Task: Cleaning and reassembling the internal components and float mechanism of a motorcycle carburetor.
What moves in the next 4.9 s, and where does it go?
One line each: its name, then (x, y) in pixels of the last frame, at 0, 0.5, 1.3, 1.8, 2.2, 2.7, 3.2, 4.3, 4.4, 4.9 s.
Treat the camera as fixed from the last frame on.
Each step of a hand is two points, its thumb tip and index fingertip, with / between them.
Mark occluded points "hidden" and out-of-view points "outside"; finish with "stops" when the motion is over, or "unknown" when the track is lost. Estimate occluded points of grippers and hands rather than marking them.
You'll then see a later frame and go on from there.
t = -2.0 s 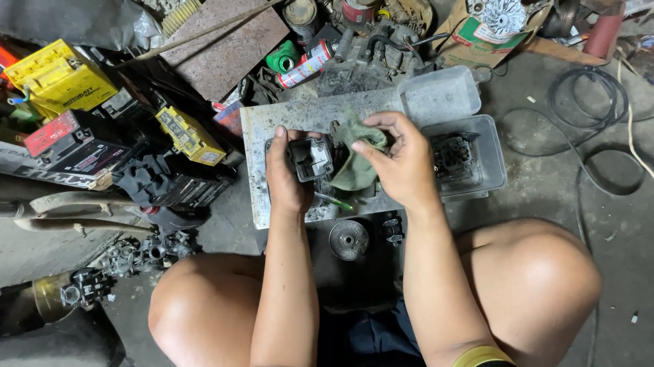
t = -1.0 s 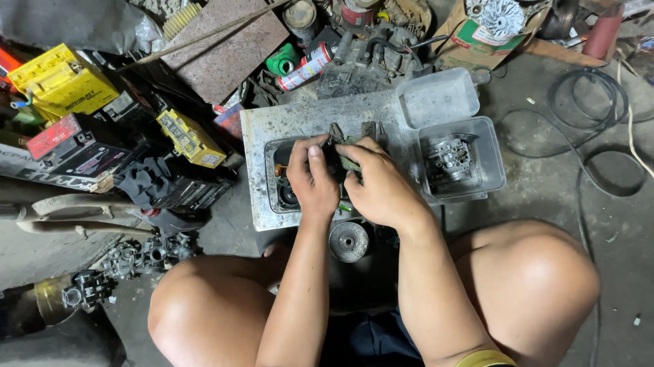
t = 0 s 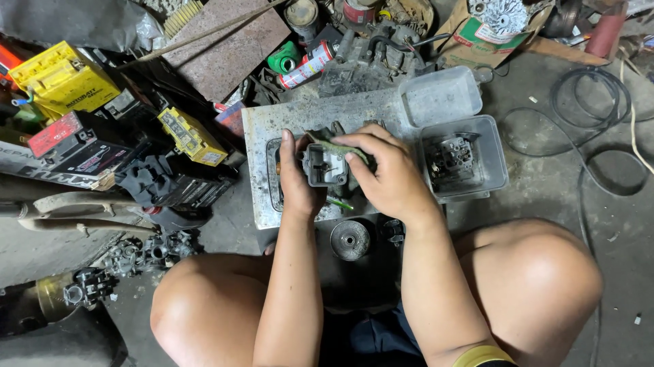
silver carburetor float bowl: (326, 165) (323, 179) (317, 175) (323, 163) (321, 162) (321, 165) (328, 171) (307, 161) (305, 161) (301, 162)
green cleaning rag: (348, 157) (320, 157) (333, 173) (342, 170) (346, 170) (360, 151) (360, 179) (329, 174) (329, 175) (344, 167)
left hand: (279, 133)/(320, 136) (282, 123)/(328, 138) (283, 117)/(326, 151) (306, 125)/(323, 147) (306, 129)/(322, 143) (292, 120)/(334, 154) (309, 137)/(350, 166) (269, 129)/(305, 137) (266, 131)/(301, 137) (254, 140)/(301, 143)
right hand: (350, 157)/(334, 141) (343, 173)/(329, 165) (344, 183)/(331, 176) (345, 173)/(329, 159) (344, 176)/(334, 165) (363, 149)/(357, 137) (358, 186)/(334, 168) (331, 182)/(318, 163) (328, 184)/(317, 165) (336, 169)/(325, 150)

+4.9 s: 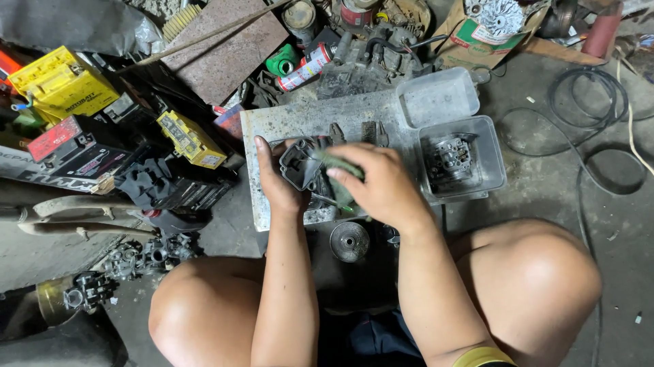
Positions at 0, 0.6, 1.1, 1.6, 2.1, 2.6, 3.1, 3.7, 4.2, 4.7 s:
silver carburetor float bowl: (299, 164) (306, 170) (311, 173) (309, 174) (307, 170) (310, 172) (307, 166) (306, 165) (312, 165) (319, 171)
green cleaning rag: (341, 168) (328, 174) (331, 187) (326, 190) (324, 180) (343, 168) (338, 182) (325, 173) (331, 182) (364, 160)
left hand: (252, 142)/(298, 144) (261, 138)/(308, 143) (266, 134)/(307, 146) (270, 132)/(312, 148) (270, 124)/(304, 143) (264, 127)/(300, 144) (266, 120)/(305, 137) (277, 118)/(294, 141) (280, 128)/(304, 142) (284, 125)/(320, 144)
right hand: (334, 170)/(322, 151) (328, 186)/(310, 177) (328, 198)/(321, 178) (318, 201)/(308, 184) (334, 194)/(318, 170) (347, 166)/(336, 158) (333, 182)/(317, 166) (326, 186)/(313, 161) (330, 185)/(322, 170) (367, 147)/(360, 140)

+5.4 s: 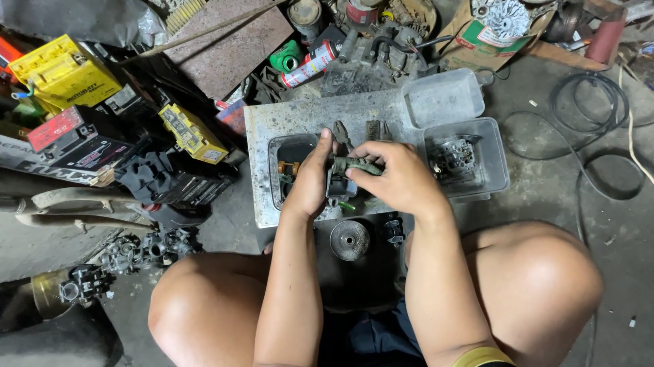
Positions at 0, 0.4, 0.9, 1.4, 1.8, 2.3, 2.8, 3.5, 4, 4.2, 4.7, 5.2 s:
silver carburetor float bowl: (338, 178) (349, 178) (347, 171) (338, 152) (330, 158) (320, 160) (327, 162) (322, 172) (333, 169) (337, 170) (344, 174) (331, 171)
green cleaning rag: (358, 166) (366, 167) (361, 156) (362, 181) (362, 158) (349, 168) (352, 179) (336, 164) (347, 165) (350, 179) (354, 174) (372, 154)
left hand: (325, 129)/(343, 146) (336, 130)/(342, 139) (316, 129)/(338, 148) (302, 133)/(339, 129) (287, 132)/(330, 132) (287, 129)/(321, 137) (293, 129)/(330, 140) (285, 123)/(323, 139) (308, 124)/(331, 151) (313, 130)/(332, 158) (325, 131)/(337, 168) (284, 131)/(334, 145)
right hand: (351, 175)/(353, 161) (358, 164)/(357, 156) (361, 154)/(350, 143) (358, 154)/(355, 154) (363, 151)/(352, 129) (345, 177)/(333, 158) (349, 184)/(343, 172) (355, 176)/(328, 162) (354, 191)/(344, 175) (352, 195)/(348, 176) (358, 184)/(350, 174) (376, 154)/(363, 140)

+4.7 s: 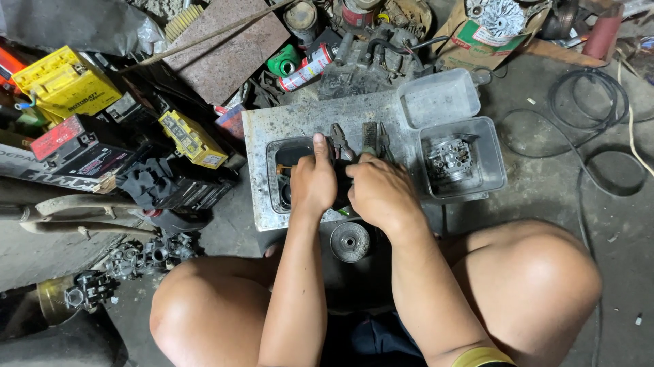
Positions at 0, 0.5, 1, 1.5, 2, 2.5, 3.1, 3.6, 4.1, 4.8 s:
silver carburetor float bowl: (341, 175) (329, 173) (324, 165) (328, 167) (351, 140) (385, 121) (381, 149) (375, 155) (369, 160) (378, 161)
green cleaning rag: (352, 175) (368, 155) (365, 158) (358, 158) (373, 171) (356, 146) (358, 129) (358, 143) (349, 159) (361, 155)
left hand: (321, 133)/(334, 170) (281, 134)/(332, 147) (271, 131)/(330, 142) (277, 131)/(338, 140) (361, 163)/(359, 145) (336, 141)/(343, 142) (365, 150)/(369, 138) (358, 149)/(351, 142) (346, 149)/(348, 147) (357, 160)/(359, 157)
right hand: (355, 185)/(347, 175) (372, 155)/(359, 141) (361, 167)/(350, 145) (350, 174)/(343, 161) (366, 142)/(365, 136) (404, 118)/(395, 116) (385, 138)/(381, 127) (377, 143)/(372, 143) stops

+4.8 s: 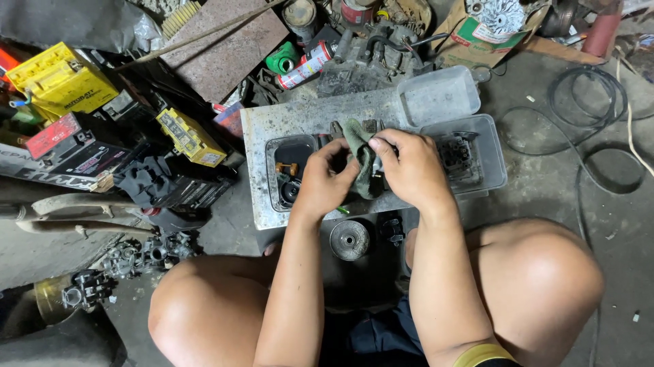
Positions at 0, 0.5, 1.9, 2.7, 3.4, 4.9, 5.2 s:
silver carburetor float bowl: (377, 159) (369, 159) (377, 156) (379, 160) (377, 160) (385, 138) (392, 129)
green cleaning rag: (360, 153) (346, 156) (356, 160) (365, 156) (360, 153) (354, 143) (347, 134)
left hand: (356, 158)/(358, 155) (349, 153)/(349, 144) (361, 152)/(358, 146) (368, 167)/(362, 151) (362, 161)/(356, 162) (360, 155)/(351, 128) (363, 153)/(344, 124)
right hand: (378, 141)/(371, 143) (378, 141)/(368, 143) (379, 129)/(370, 133) (384, 133)/(378, 137) (375, 139)/(372, 141) (408, 112)/(393, 108) (421, 109)/(407, 101)

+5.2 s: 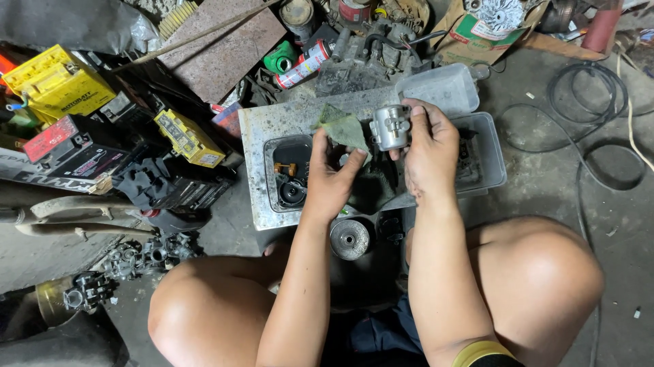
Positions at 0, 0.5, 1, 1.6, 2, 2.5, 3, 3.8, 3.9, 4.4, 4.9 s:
silver carburetor float bowl: (390, 127) (387, 124) (387, 121) (382, 125) (380, 125) (376, 126) (375, 125) (362, 127) (360, 128) (362, 126) (366, 123)
green cleaning rag: (345, 134) (359, 133) (355, 130) (354, 139) (363, 144) (365, 158) (366, 157) (362, 163) (363, 163) (366, 167) (329, 137)
left hand: (361, 153)/(342, 123) (367, 147)/(342, 114) (372, 151)/(370, 132) (348, 149)/(336, 118) (366, 144)/(352, 121) (367, 144)/(354, 126) (367, 144)/(360, 132) (371, 143)/(348, 128) (368, 144)/(346, 131) (363, 140)/(347, 124) (370, 142)/(347, 122)
right hand: (419, 107)/(406, 99) (409, 111)/(403, 100) (411, 109)/(405, 97) (405, 112)/(399, 99) (404, 112)/(397, 99) (395, 115)/(391, 100) (399, 115)/(391, 100) (381, 119)/(378, 104) (376, 120)/(375, 104) (379, 120)/(378, 105) (382, 118)/(383, 102)

